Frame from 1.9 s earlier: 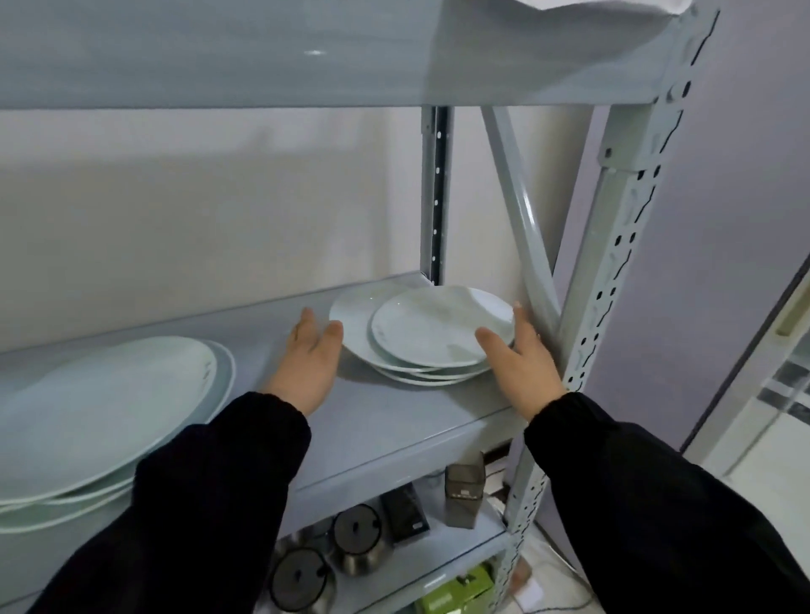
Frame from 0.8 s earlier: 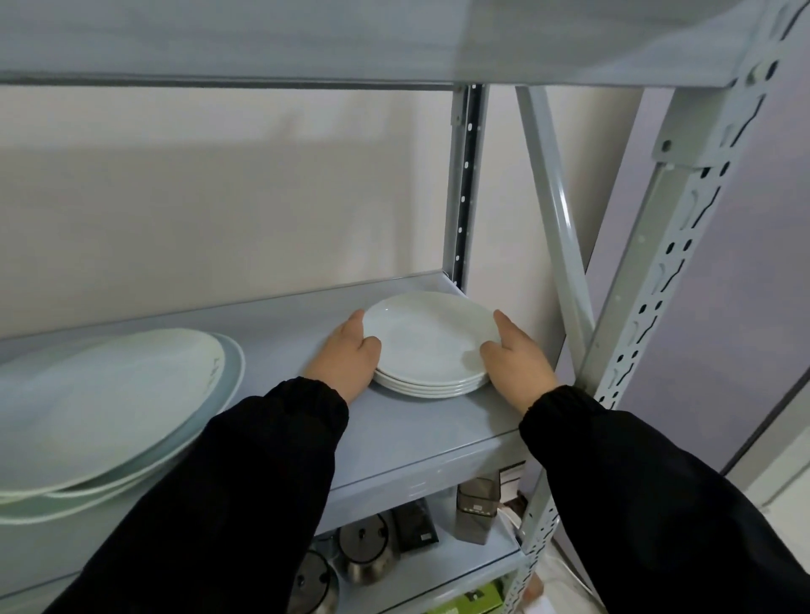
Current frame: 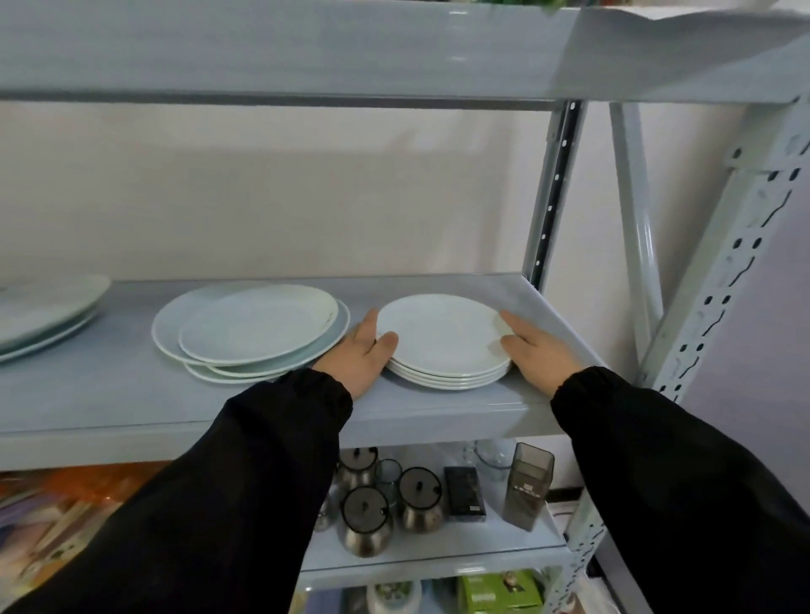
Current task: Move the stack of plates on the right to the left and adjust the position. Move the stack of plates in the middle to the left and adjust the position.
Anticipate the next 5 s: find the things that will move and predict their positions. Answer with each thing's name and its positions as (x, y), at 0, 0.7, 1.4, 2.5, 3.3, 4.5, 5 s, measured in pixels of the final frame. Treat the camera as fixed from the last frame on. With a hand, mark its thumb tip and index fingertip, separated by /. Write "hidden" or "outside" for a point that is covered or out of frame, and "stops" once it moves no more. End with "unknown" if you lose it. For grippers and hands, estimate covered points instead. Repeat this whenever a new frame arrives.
stack of round white plates: (444, 341) (457, 341) (460, 339) (458, 341) (421, 338) stops
left hand: (392, 331)/(377, 308) (419, 368)/(390, 324) (404, 336)/(394, 311) (415, 343)/(388, 307) (187, 233)/(174, 199) (187, 327)/(210, 315) (189, 323)/(200, 304)
right hand: (508, 337)/(493, 314) (533, 330)/(509, 338) (516, 335)/(504, 319) (500, 333)/(502, 310) (403, 251)/(426, 221) (304, 330)/(300, 321) (301, 328)/(297, 323)

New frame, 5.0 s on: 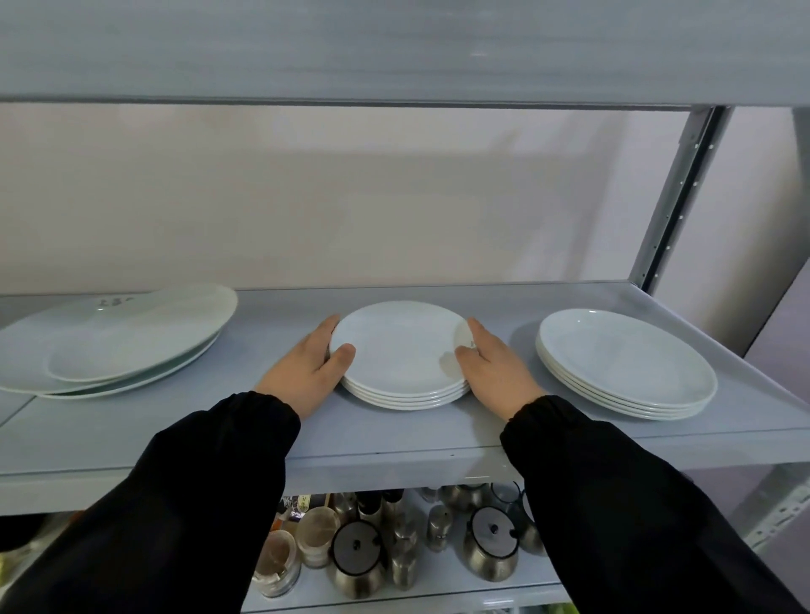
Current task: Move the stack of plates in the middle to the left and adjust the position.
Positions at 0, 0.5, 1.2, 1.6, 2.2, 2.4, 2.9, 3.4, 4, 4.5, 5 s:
stack of round white plates: (402, 353) (405, 355) (414, 368) (415, 365) stops
stack of three oval white plates: (114, 341) (114, 341) (114, 341) (114, 341) (114, 341) (114, 341) (114, 341) (114, 341) (114, 341) (133, 342) (139, 347)
left hand: (349, 342)/(341, 319) (356, 353)/(341, 321) (375, 413)/(355, 328) (375, 405)/(358, 326) (359, 370)/(364, 342) (346, 372)/(347, 342) (202, 390)/(194, 352) outside outside outside/(19, 309) (29, 343)/(56, 318)
right hand: (463, 347)/(453, 341) (476, 352)/(470, 336) (466, 358)/(484, 324) (464, 363)/(479, 329) (464, 368)/(468, 336) (463, 369)/(473, 324) (362, 370)/(377, 299) (88, 414)/(162, 322) (150, 323)/(198, 274) (195, 309)/(204, 297) (189, 346)/(213, 313)

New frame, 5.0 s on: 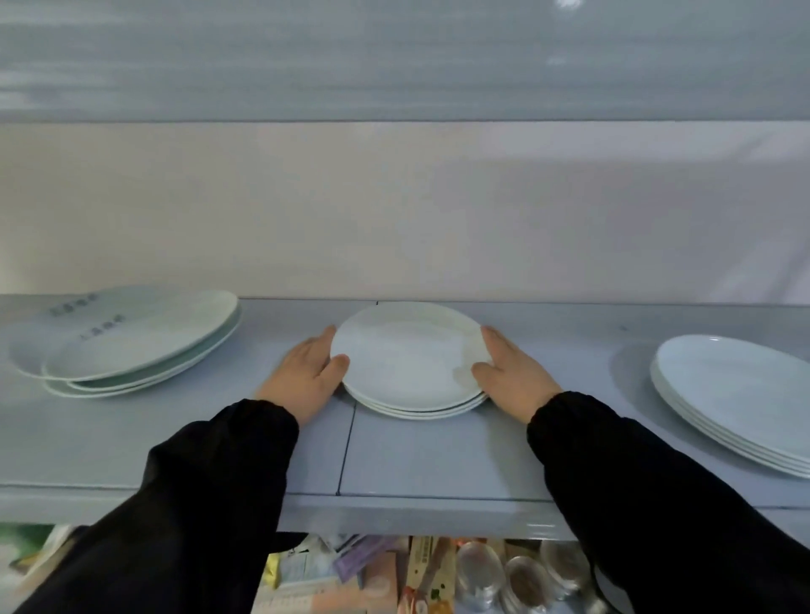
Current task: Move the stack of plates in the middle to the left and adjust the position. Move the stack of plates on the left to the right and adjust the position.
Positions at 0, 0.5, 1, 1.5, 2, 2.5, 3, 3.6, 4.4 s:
stack of three oval white plates: (410, 360) (417, 363) (457, 382) (492, 393) (498, 393) (503, 395) (505, 392) (512, 394) (519, 377)
left hand: (341, 354)/(333, 327) (343, 361)/(349, 334) (381, 381)/(386, 348) (418, 386)/(418, 352) (457, 448)/(432, 353) (457, 444)/(441, 359) (456, 431)/(449, 359) (436, 394)/(428, 352) (248, 334)/(245, 309)
right hand: (479, 363)/(482, 328) (490, 367)/(490, 331) (539, 388)/(539, 348) (575, 407)/(583, 360) (584, 411)/(583, 376) (582, 412)/(595, 375) (577, 413)/(594, 362) (569, 397)/(580, 369) (320, 346)/(331, 293)

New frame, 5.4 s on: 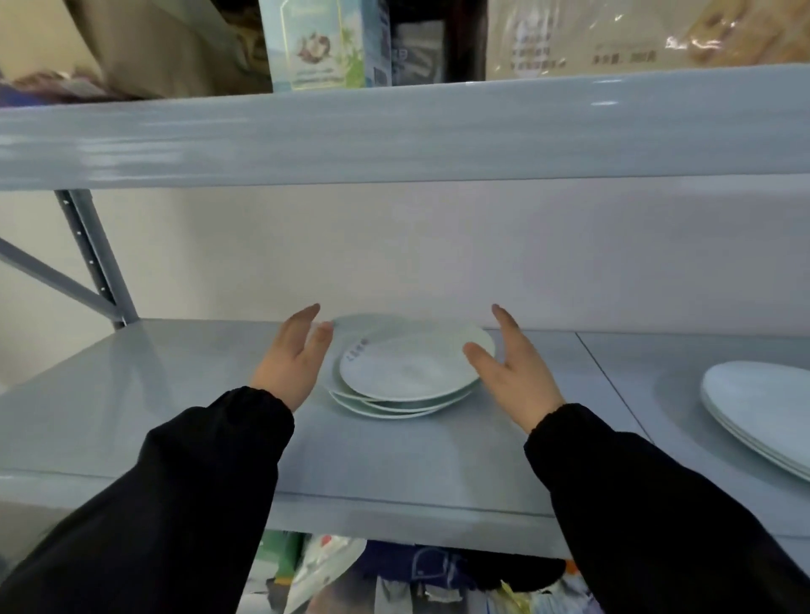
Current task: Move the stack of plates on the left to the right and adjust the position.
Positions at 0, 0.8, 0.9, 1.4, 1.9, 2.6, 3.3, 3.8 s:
stack of oval white plates with lettering: (405, 366) (400, 365) (400, 365) (399, 371) (400, 372) (422, 380) (509, 408) (560, 419)
left hand: (324, 321)/(318, 303) (313, 334)/(309, 323) (313, 335)/(309, 324) (337, 372)/(339, 345) (336, 367)/(350, 350) (355, 375)/(366, 352) (441, 407)/(436, 369) (497, 407)/(485, 375)
right hand: (469, 345)/(494, 306) (468, 353)/(480, 326) (467, 353)/(481, 325) (445, 374)/(464, 343) (452, 374)/(468, 347) (492, 376)/(484, 349) (611, 409)/(583, 380) (672, 435)/(656, 391)

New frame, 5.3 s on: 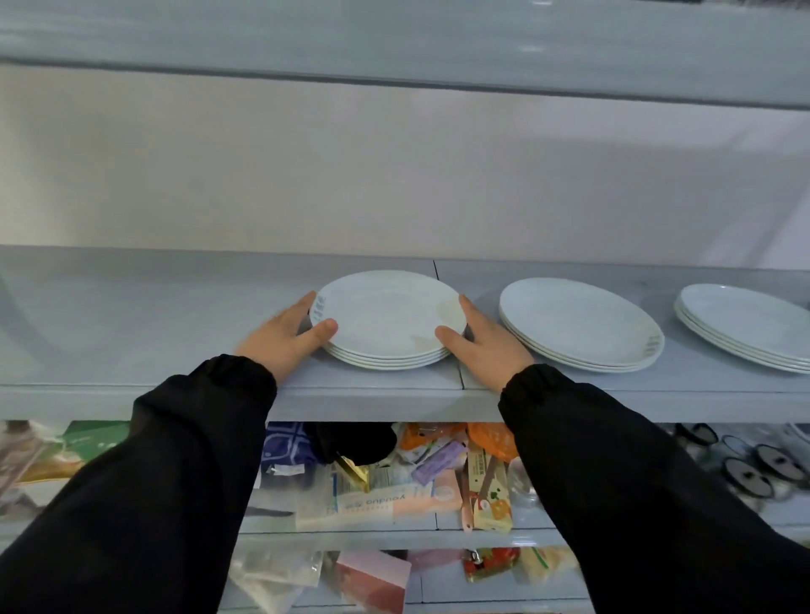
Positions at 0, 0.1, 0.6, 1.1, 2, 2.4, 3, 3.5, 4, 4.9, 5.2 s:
stack of round white plates: (747, 327) (747, 327) (747, 327) (747, 327) (747, 327) (747, 327) (739, 331) (743, 331) (722, 328) stops
stack of three oval white plates: (581, 324) (581, 324) (581, 324) (564, 324) (587, 325) stops
stack of oval white plates with lettering: (387, 319) (385, 318) (350, 308) stops
left hand: (334, 321)/(315, 294) (329, 316)/(311, 291) (509, 303)/(499, 268) (532, 321)/(511, 298) (560, 301)/(533, 275) (762, 317)/(726, 282) (739, 326)/(719, 309) (754, 327)/(729, 311) outside outside outside
right hand: (439, 328)/(460, 293) (439, 328)/(460, 292) (626, 302)/(630, 266) (658, 328)/(642, 307) (685, 321)/(687, 276) outside outside outside outside outside outside

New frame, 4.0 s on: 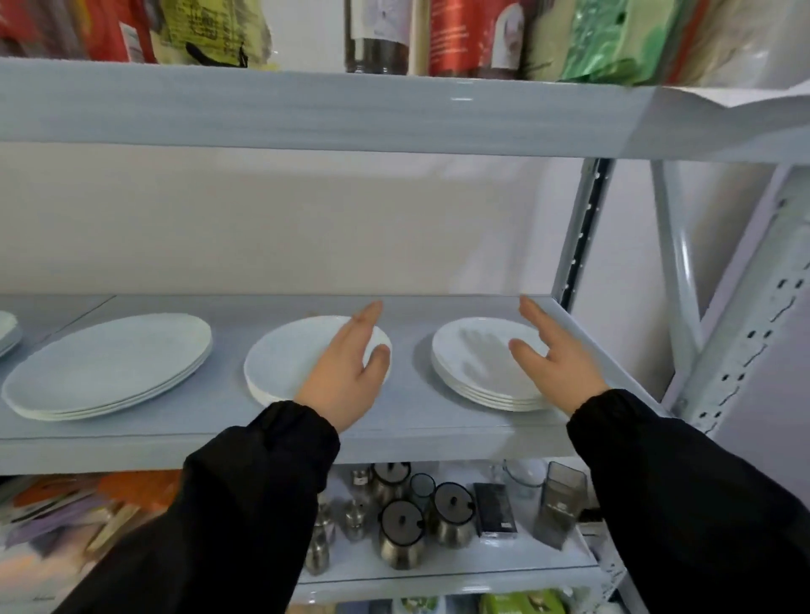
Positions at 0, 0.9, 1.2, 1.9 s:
left hand: (381, 344)/(377, 301) (453, 367)/(451, 346) (454, 367)/(445, 352) (460, 375)/(440, 348)
right hand: (513, 339)/(522, 296) (568, 374)/(571, 377) (559, 371)/(572, 378) (573, 354)/(572, 338)

